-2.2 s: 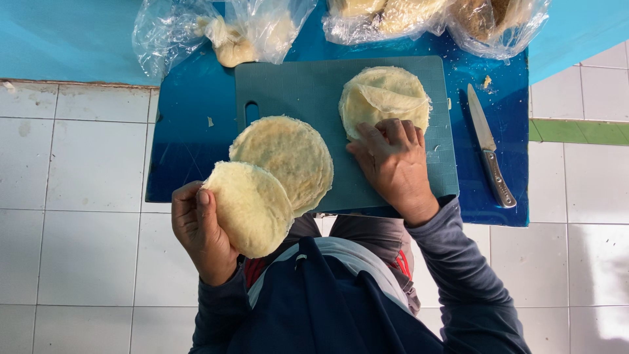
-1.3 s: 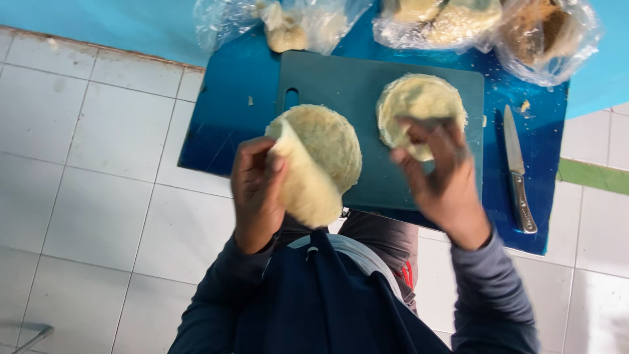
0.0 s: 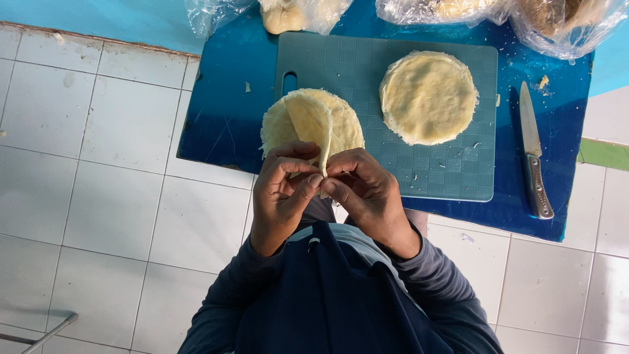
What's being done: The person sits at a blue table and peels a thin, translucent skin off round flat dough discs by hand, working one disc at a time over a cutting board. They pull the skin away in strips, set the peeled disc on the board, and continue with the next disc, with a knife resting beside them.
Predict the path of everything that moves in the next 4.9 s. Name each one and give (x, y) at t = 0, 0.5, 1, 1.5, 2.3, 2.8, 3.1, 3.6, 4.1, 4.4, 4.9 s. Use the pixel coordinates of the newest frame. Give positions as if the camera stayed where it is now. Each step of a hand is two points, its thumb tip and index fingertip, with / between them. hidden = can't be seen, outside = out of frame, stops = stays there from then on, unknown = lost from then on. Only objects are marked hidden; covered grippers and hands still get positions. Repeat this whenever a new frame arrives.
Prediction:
thin bunch of round dough wrappers: (313, 130) (316, 130) (309, 131) (300, 137) (296, 141) (302, 139) (311, 152) (316, 157) (309, 171) (303, 170) (315, 177)
thin dough skin with a slit: hidden hidden hidden hidden hidden hidden (344, 162) (342, 169) (341, 172) (368, 170) (361, 173)
left hand: (318, 180)/(314, 166) (320, 189)/(312, 170) (311, 178)/(307, 165) (315, 186)/(297, 160) (304, 186)/(291, 172) (309, 185)/(303, 165) (297, 173)/(295, 159) (309, 160)/(308, 151) (286, 153)/(293, 154) (267, 142)/(279, 147) (302, 149)/(311, 151)
right hand: (329, 186)/(327, 175) (328, 181)/(325, 179) (317, 193)/(319, 181) (323, 181)/(317, 174) (317, 177)/(316, 172) (312, 191)/(323, 171) (357, 144)/(363, 140) (361, 151)/(350, 147) (350, 156)/(347, 155) (408, 139)/(405, 138) (384, 154)/(377, 141)

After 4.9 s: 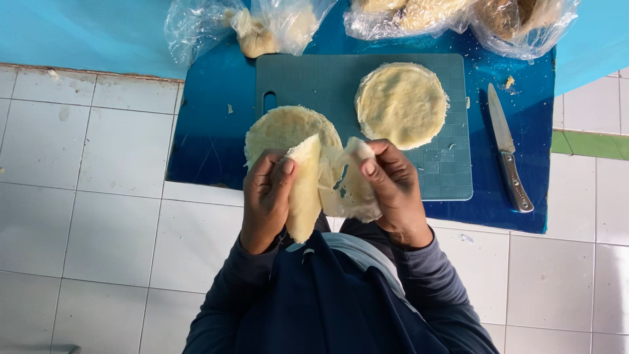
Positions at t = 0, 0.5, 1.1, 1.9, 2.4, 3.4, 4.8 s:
thin bunch of round dough wrappers: (303, 189) (285, 157) (289, 175) (293, 169) (287, 171) (261, 168) (268, 182)
thin dough skin with a slit: (348, 182) (283, 174) (288, 190) (294, 207) (289, 211) (392, 175) (404, 98)
left hand: (288, 163)/(297, 164) (240, 160)/(256, 151) (252, 166)/(268, 157) (251, 166)/(261, 164) (235, 171)/(249, 167) (211, 179)/(223, 166) (215, 180)/(229, 173)
right hand: (367, 162)/(360, 150) (265, 233)/(257, 199) (329, 167)/(341, 146) (329, 190)/(326, 188) (321, 212)/(314, 202) (384, 165)/(384, 155) (429, 56)/(426, 61)

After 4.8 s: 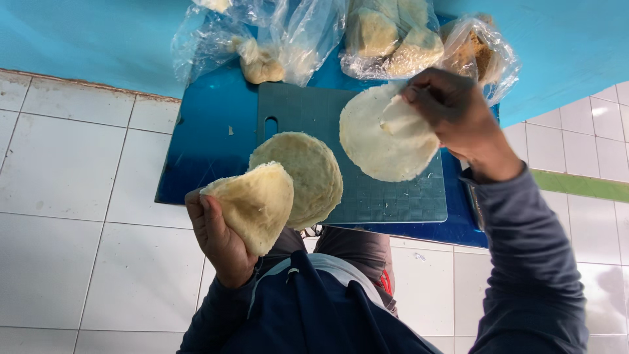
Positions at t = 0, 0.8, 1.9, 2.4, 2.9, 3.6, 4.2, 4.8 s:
thin bunch of round dough wrappers: (255, 205) (284, 185) (313, 171) (311, 172) (311, 172) (310, 174) (302, 181) (306, 186)
left hand: (202, 201)/(214, 194) (234, 177)/(261, 158) (298, 209)/(297, 202) (301, 209)/(304, 207) (298, 202)/(303, 199) (298, 207)/(289, 198) (296, 205)/(291, 192) (300, 205)/(301, 197)
right hand: (408, 98)/(405, 102) (410, 118)/(423, 94) (308, 233)/(314, 211) (308, 221)/(309, 209) (318, 211)/(313, 205) (321, 212)/(324, 210) (322, 197)/(326, 189) (307, 222)/(319, 197)

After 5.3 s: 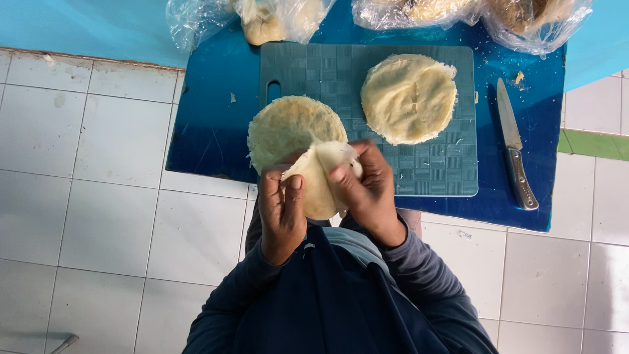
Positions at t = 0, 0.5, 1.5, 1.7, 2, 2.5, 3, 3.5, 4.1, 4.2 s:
thin bunch of round dough wrappers: (311, 183) (292, 176) (261, 176) (267, 176) (280, 174) (321, 144) (321, 142) (328, 152) stops
thin round dough skin: (338, 169) (365, 167) (416, 91) (414, 89) (410, 91) (409, 99) stops
left hand: (297, 181)/(298, 168) (254, 178)/(259, 170) (224, 173)/(229, 168) (233, 171)/(236, 167) (252, 172)/(255, 164) (266, 154)/(316, 131) (277, 185)/(330, 141) (306, 181)/(310, 174) (310, 191)/(318, 183) (310, 196)/(319, 184)
right hand: (332, 169)/(337, 160) (382, 154)/(377, 139) (387, 116)/(390, 105) (385, 117)/(387, 107) (377, 124)/(379, 107) (310, 199)/(324, 167) (315, 198)/(332, 175) (321, 204)/(331, 184) (330, 198)/(332, 183) (330, 199)/(332, 185)

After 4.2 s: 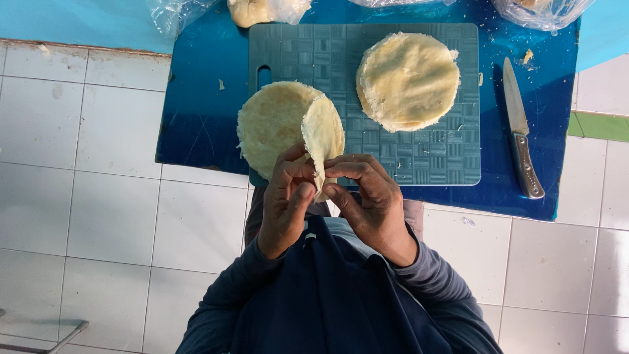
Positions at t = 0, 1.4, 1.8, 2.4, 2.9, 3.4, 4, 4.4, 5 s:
thin bunch of round dough wrappers: (321, 140) (319, 149) (322, 150) (320, 155) (320, 156) (320, 159) (319, 165) (311, 166) (286, 162)
thin dough skin with holes: hidden (330, 183) (334, 183) (340, 172) (339, 172) (337, 175) (340, 173) (337, 176) (363, 159)
left hand: (306, 186)/(316, 173) (308, 177)/(295, 171) (322, 183)/(315, 171) (309, 161)/(301, 151) (321, 166)/(308, 153) (326, 165)/(318, 153) (312, 166)/(311, 157) (316, 171)/(308, 150) (253, 159)/(254, 153)
right hand: (326, 189)/(328, 174) (342, 172)/(339, 168) (322, 179)/(335, 174) (346, 160)/(346, 149) (341, 165)/(345, 141) (341, 163)/(339, 149) (343, 158)/(344, 146) (338, 177)/(335, 168) (414, 150)/(405, 142)

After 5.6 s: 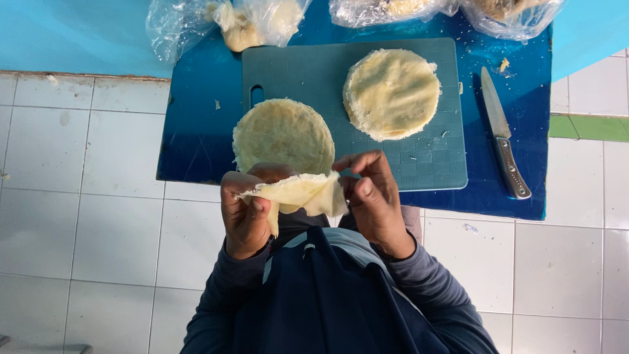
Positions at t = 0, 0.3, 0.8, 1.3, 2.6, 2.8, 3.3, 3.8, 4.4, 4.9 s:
thin bunch of round dough wrappers: (285, 193) (285, 173) (278, 164) (303, 195) (272, 157) (277, 164) (281, 164) (296, 160) (309, 177) (322, 195)
thin dough skin with holes: (326, 195) (325, 178) (319, 172) (320, 200) (427, 146) (505, 96) (398, 83) (393, 92) stops
left hand: (263, 200)/(259, 183) (264, 183)/(258, 168) (264, 176)/(257, 148) (300, 208)/(294, 169) (237, 140)/(236, 135) (240, 145)/(241, 140) (244, 153)/(244, 146) (272, 155)/(273, 136) (264, 150)/(262, 139) (311, 195)/(321, 161)
right hand: (363, 182)/(357, 170) (324, 181)/(344, 162) (321, 164)/(315, 155) (317, 187)/(312, 172) (464, 119)/(450, 122) (560, 62)/(539, 66) (372, 114)/(375, 98) (355, 136)/(362, 108) (345, 175)/(341, 157) (330, 193)/(325, 177)

